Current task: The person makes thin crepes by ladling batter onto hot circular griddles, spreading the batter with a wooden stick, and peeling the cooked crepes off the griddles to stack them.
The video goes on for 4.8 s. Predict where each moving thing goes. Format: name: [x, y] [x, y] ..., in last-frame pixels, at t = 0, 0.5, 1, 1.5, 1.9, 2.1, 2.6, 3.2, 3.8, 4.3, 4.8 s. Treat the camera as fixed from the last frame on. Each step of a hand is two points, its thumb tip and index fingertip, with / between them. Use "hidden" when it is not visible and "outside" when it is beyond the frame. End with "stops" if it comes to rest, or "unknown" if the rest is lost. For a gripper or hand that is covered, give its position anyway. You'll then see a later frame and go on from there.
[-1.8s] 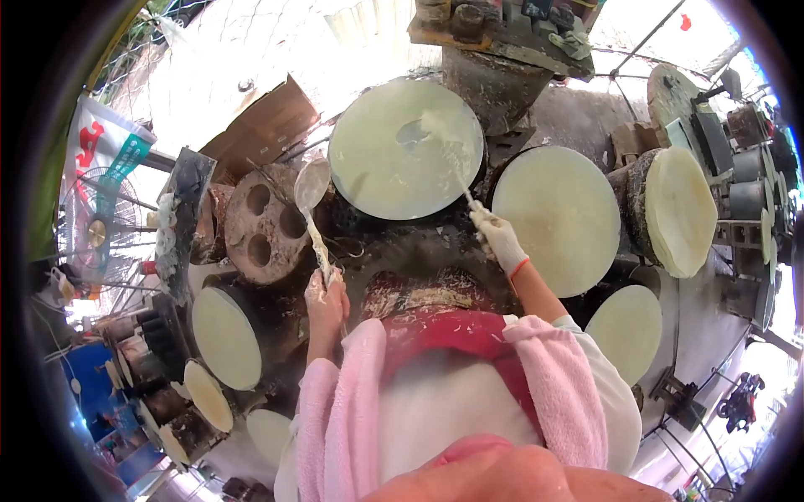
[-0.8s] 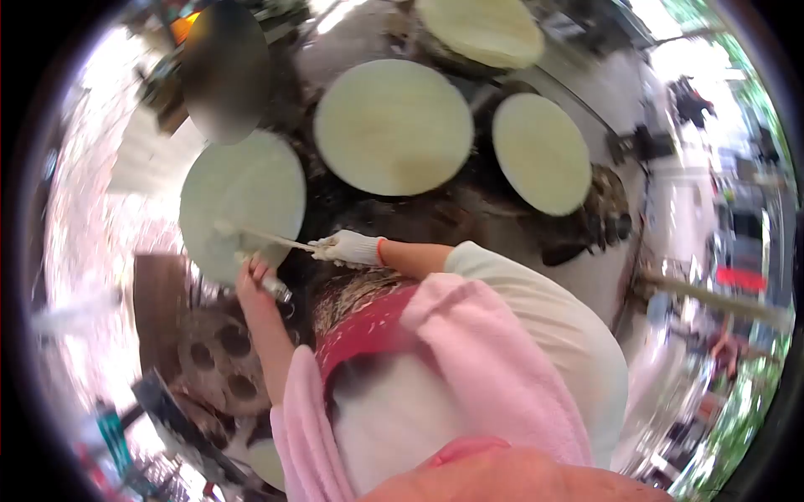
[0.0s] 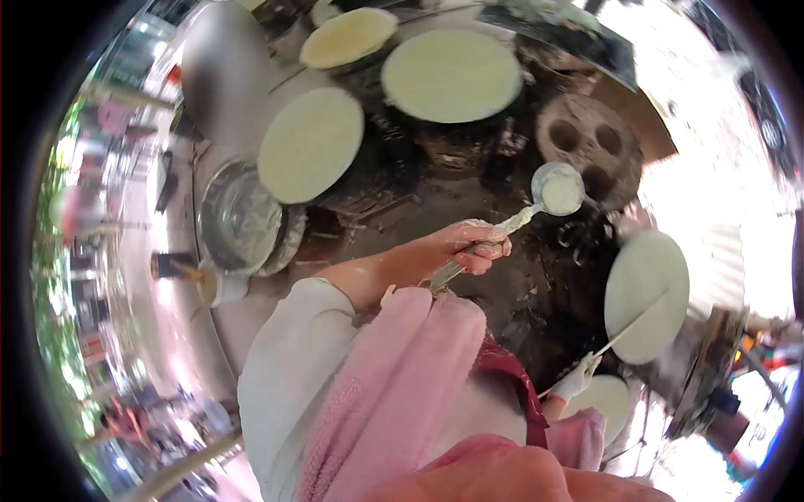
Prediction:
metal ladle: [515, 222] [239, 227] [222, 278] [233, 264] [246, 258] [225, 267] [145, 270] [156, 253] [192, 274] [253, 397] [324, 478]
wooden spreading stick: [613, 341] [332, 192] [250, 242] [236, 253] [224, 277] [227, 297] [185, 299] [221, 285] [257, 344] [340, 465] [341, 479]
left hand: [504, 231]/[502, 254] [241, 240]/[250, 247] [223, 277]/[226, 280] [235, 266]/[232, 271] [249, 260]/[247, 264] [226, 270]/[227, 277] [146, 276]/[154, 277] [155, 260]/[161, 264] [185, 272]/[187, 279] [235, 377]/[238, 390] [307, 467]/[306, 472]
right hand: [585, 356]/[597, 353] [341, 237]/[352, 219] [251, 243]/[256, 249] [235, 257]/[239, 261] [224, 280]/[227, 285] [227, 307]/[232, 311] [203, 360]/[203, 339] [221, 331]/[234, 319] [242, 371]/[258, 374] [305, 458]/[317, 469] [300, 473]/[312, 482]

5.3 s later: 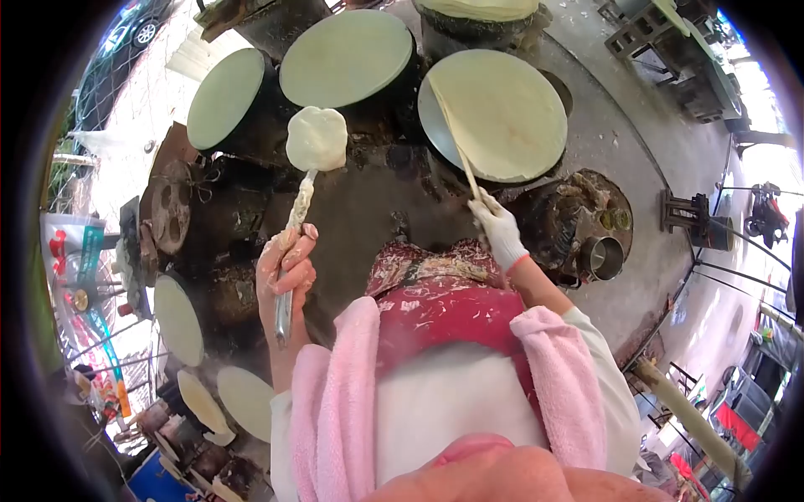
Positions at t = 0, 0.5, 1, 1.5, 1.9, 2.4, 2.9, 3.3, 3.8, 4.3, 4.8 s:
metal ladle: [301, 203] [262, 117] [288, 68] [284, 12] outside outside [524, 73] [516, 77] [447, 69] [394, 71] [370, 106]
wooden spreading stick: [462, 157] [409, 112] outside outside outside outside [597, 113] [557, 153] [542, 140] [503, 110] [541, 122]
thin pale crepe: [498, 114] [496, 110] [550, 63] outside outside outside stops
left hand: [284, 230]/[308, 229] [246, 140]/[263, 147] [264, 86]/[283, 85] [269, 24]/[283, 27] [277, 1]/[288, 5] outside [522, 91]/[512, 97] [503, 101]/[496, 83] [428, 99]/[426, 98] [391, 111]/[394, 101] [376, 147]/[378, 147]
right hand: [472, 207]/[479, 198] [442, 134]/[445, 106] [570, 22]/[560, 3] outside outside outside/[545, 1] [584, 152]/[587, 149] [547, 198]/[557, 197] [526, 177]/[535, 174] [498, 144]/[499, 141] [554, 151]/[556, 142]

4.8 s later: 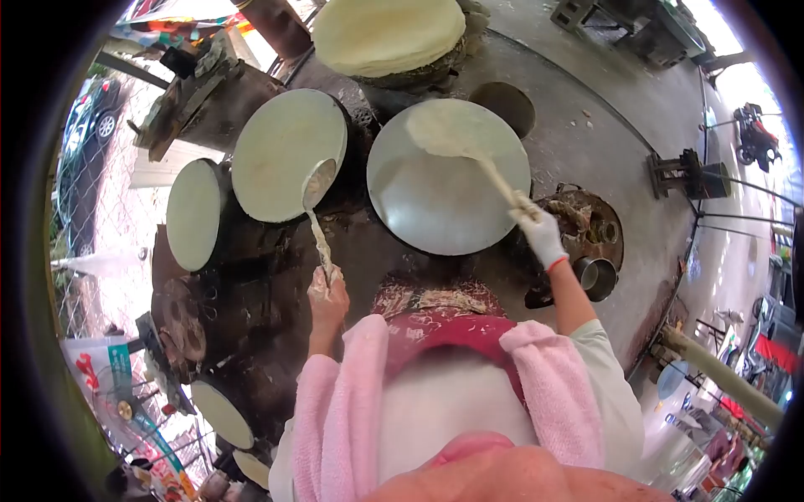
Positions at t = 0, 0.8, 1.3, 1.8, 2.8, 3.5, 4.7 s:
metal ladle: [318, 235] [340, 262] [333, 251] [368, 224] [293, 308] [362, 322] [409, 267]
wooden spreading stick: [496, 179] [475, 149] [453, 169] [465, 189] [458, 254] [510, 223] [545, 217]
left hand: [337, 276]/[339, 273] [361, 293]/[360, 294] [351, 276]/[343, 275] [364, 255]/[357, 256] [312, 336]/[314, 334] [386, 349]/[390, 345] [425, 291]/[427, 292]
right hand: [515, 211]/[517, 196] [520, 174]/[513, 163] [509, 184]/[499, 174] [508, 204]/[497, 190] [451, 263]/[448, 273] [523, 251]/[529, 251] [557, 241]/[549, 238]

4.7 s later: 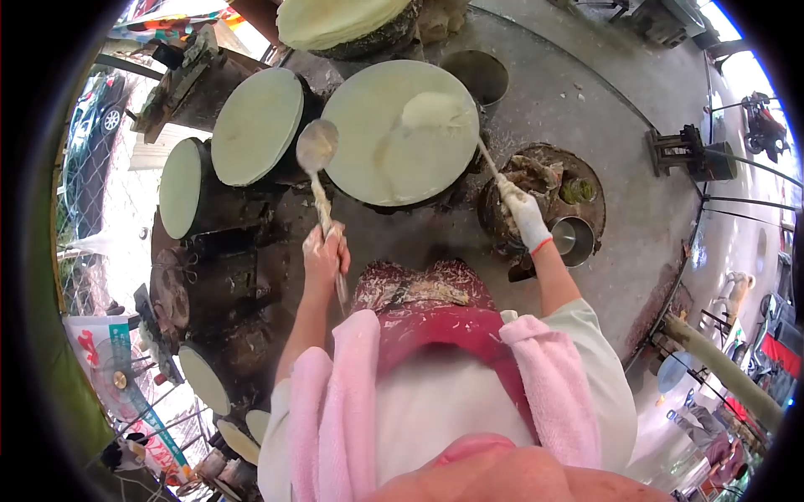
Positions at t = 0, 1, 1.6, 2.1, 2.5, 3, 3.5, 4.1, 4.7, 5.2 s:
metal ladle: [322, 203] [369, 168] [276, 200] [166, 268] [149, 268] [146, 233] [152, 173] [195, 113] [208, 102] [186, 155]
wooden spreading stick: [489, 161] [414, 181] [395, 199] [211, 182] [201, 178] [169, 60] outside outside [281, 118] [246, 130]
thin crepe with a browned spot: [258, 125] [258, 125] [258, 125] [258, 125] [252, 124] [232, 67] outside [334, 6] stops
left hand: [337, 228]/[342, 231] [381, 175]/[379, 179] [269, 210]/[276, 211] [167, 277]/[179, 278] [148, 281]/[157, 282] [144, 245]/[152, 246] [148, 189]/[156, 191] [188, 124]/[202, 131] [209, 123]/[202, 118] [189, 182]/[191, 182]
right hand: [504, 186]/[496, 184] [433, 224]/[432, 218] [446, 225]/[448, 207] [235, 216]/[244, 173] [219, 176]/[211, 161] [179, 64]/[178, 51] outside outside [286, 161]/[293, 141] [246, 159]/[257, 152]

